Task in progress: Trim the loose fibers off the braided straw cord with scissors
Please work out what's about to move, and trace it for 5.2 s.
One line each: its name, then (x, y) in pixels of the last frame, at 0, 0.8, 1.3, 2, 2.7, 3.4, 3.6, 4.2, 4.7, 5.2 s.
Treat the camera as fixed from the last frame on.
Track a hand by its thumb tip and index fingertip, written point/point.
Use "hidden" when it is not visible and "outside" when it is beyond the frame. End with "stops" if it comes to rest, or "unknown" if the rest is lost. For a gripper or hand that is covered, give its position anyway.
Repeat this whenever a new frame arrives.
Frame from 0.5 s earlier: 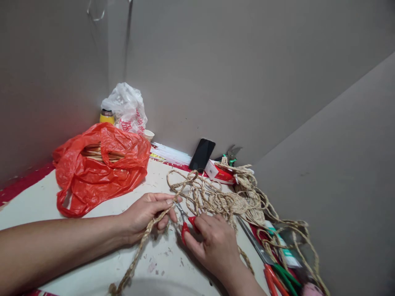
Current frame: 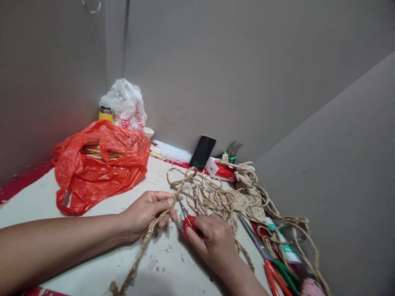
small red-handled scissors: (187, 219) (186, 218) (187, 219) (187, 218) (186, 217) (192, 217) (189, 217) (187, 218) (197, 215) (195, 215)
braided straw cord: (165, 212) (165, 212) (163, 216) (162, 216) (163, 211) (165, 207) (164, 204) (166, 206) (168, 208) (174, 213)
left hand: (178, 201)/(180, 207) (178, 200)/(183, 200) (177, 200)/(179, 207) (178, 201)/(174, 211) (176, 199)/(174, 208) (177, 196)/(178, 201) (174, 194)/(179, 193) (176, 200)/(184, 195) (175, 198)/(176, 198) (179, 210)/(182, 207)
right hand: (189, 223)/(196, 236) (189, 224)/(197, 235) (189, 223)/(198, 237) (189, 221)/(196, 234) (188, 223)/(195, 230) (194, 221)/(200, 235) (193, 222)/(199, 234) (189, 222)/(195, 235) (197, 219)/(205, 236) (195, 219)/(204, 233)

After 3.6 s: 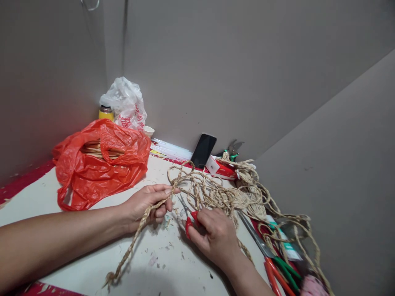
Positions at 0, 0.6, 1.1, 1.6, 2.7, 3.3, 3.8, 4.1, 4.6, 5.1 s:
small red-handled scissors: (189, 215) (187, 216) (198, 213) (195, 212) (184, 217) (183, 217) (188, 214) (185, 215) (184, 215) (192, 212)
braided straw cord: (164, 201) (166, 204) (168, 206) (174, 210) (173, 198) stops
left hand: (174, 192)/(179, 191) (175, 197)/(184, 193) (175, 196)/(176, 196) (179, 208)/(182, 204) (174, 199)/(171, 200) (174, 201)/(170, 201) (174, 199)/(170, 199) (174, 199)/(172, 198) stops
right hand: (193, 220)/(199, 231) (189, 220)/(196, 233) (197, 217)/(205, 234) (195, 217)/(204, 231) (188, 224)/(196, 233) (186, 224)/(194, 235) (189, 221)/(197, 235) (188, 222)/(197, 235) (187, 223)/(196, 236) (190, 217)/(199, 235)

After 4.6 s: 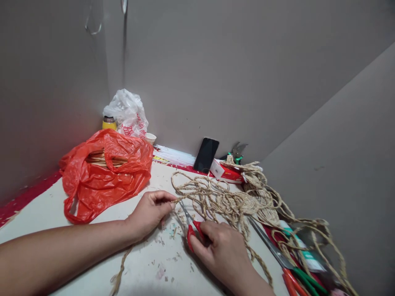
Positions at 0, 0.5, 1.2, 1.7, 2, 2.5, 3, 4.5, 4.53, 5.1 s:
small red-handled scissors: (191, 224) (199, 220) (211, 214) (200, 221) (201, 221) (211, 216) (197, 219) (196, 220) (196, 220) (208, 215)
braided straw cord: (177, 201) (178, 202) (195, 229) (191, 223) (189, 222) (177, 215) (172, 210) (170, 215) (170, 215) (191, 231)
left hand: (178, 205)/(178, 202) (180, 206)/(180, 205) (195, 235)/(188, 235) (193, 227)/(190, 229) (192, 225)/(188, 224) (181, 212)/(185, 210) (178, 204)/(182, 202) (181, 207)/(184, 205) (181, 207)/(184, 205) (195, 238)/(194, 231)
right hand: (194, 231)/(205, 246) (198, 225)/(208, 245) (200, 217)/(205, 230) (191, 225)/(194, 234) (197, 224)/(200, 238) (204, 221)/(214, 235) (200, 228)/(207, 229) (199, 226)/(205, 236) (200, 225)/(206, 237) (196, 219)/(203, 236)

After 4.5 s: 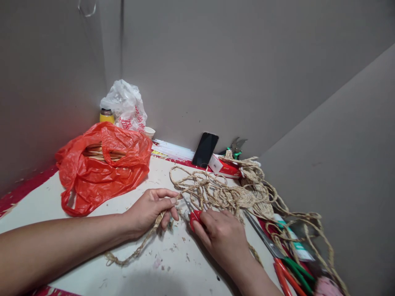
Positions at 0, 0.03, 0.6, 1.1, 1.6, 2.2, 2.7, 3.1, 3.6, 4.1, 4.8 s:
small red-handled scissors: (193, 213) (193, 213) (205, 208) (232, 203) (237, 198) (196, 213) (196, 211) (195, 212) (194, 214) stops
braided straw cord: (168, 208) (168, 208) (188, 224) (199, 221) (199, 216) (172, 205) (173, 206) stops
left hand: (178, 200)/(181, 199) (179, 200)/(181, 199) (192, 230)/(191, 224) (193, 231)/(191, 235) (191, 224)/(188, 224) (180, 200)/(182, 197) (180, 201)/(183, 198) (180, 203)/(182, 200) (181, 205)/(181, 203) (177, 202)/(182, 192) (180, 205)/(182, 197)
right hand: (196, 218)/(202, 228) (196, 218)/(202, 229) (193, 212)/(199, 228) (216, 204)/(214, 208) (222, 197)/(224, 211) (200, 220)/(208, 227) (200, 219)/(205, 222) (198, 220)/(204, 224) (197, 219)/(203, 226) (195, 219)/(201, 224) (195, 221)/(203, 232)

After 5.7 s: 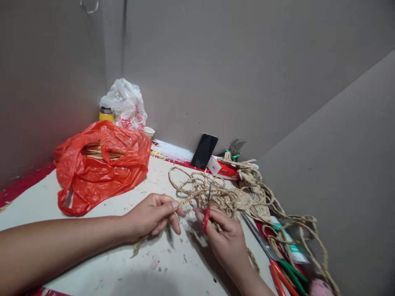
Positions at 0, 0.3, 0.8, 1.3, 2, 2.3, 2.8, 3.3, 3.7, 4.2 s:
small red-handled scissors: (207, 211) (201, 215) (213, 209) (211, 208) (188, 215) (188, 215) (193, 215) (190, 213) (194, 212) (205, 210)
braided straw cord: (181, 204) (188, 226) (186, 223) (191, 224) (173, 203) (173, 203) (174, 202) (172, 202) (173, 201) (187, 217)
left hand: (181, 203)/(184, 217) (193, 229)/(189, 241) (180, 204)/(174, 214) (191, 231)/(192, 228) (176, 202)/(176, 198) (178, 204)/(176, 200) (175, 202)/(176, 199) (172, 203)/(179, 195) (172, 202)/(180, 193) (185, 226)/(187, 218)
right hand: (199, 215)/(197, 224) (189, 219)/(190, 227) (201, 212)/(203, 224) (201, 210)/(204, 223) (192, 223)/(198, 227) (191, 223)/(199, 231) (195, 220)/(202, 234) (192, 221)/(202, 232) (196, 218)/(202, 233) (195, 212)/(200, 229)

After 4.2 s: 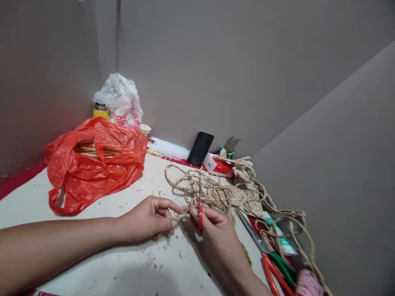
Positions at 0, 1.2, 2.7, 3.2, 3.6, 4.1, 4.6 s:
small red-handled scissors: (200, 207) (234, 203) hidden hidden hidden (194, 210) (208, 206)
braided straw cord: (183, 215) (190, 216) (168, 194) (167, 195) (165, 200) (178, 215) (189, 223)
left hand: (180, 224)/(183, 215) (183, 225)/(177, 220) (160, 201)/(166, 201) (160, 201)/(166, 201) (159, 202)/(166, 202) (176, 220)/(181, 218) (189, 234)/(183, 226)
right hand: (191, 209)/(195, 226) (218, 200)/(218, 209) unknown

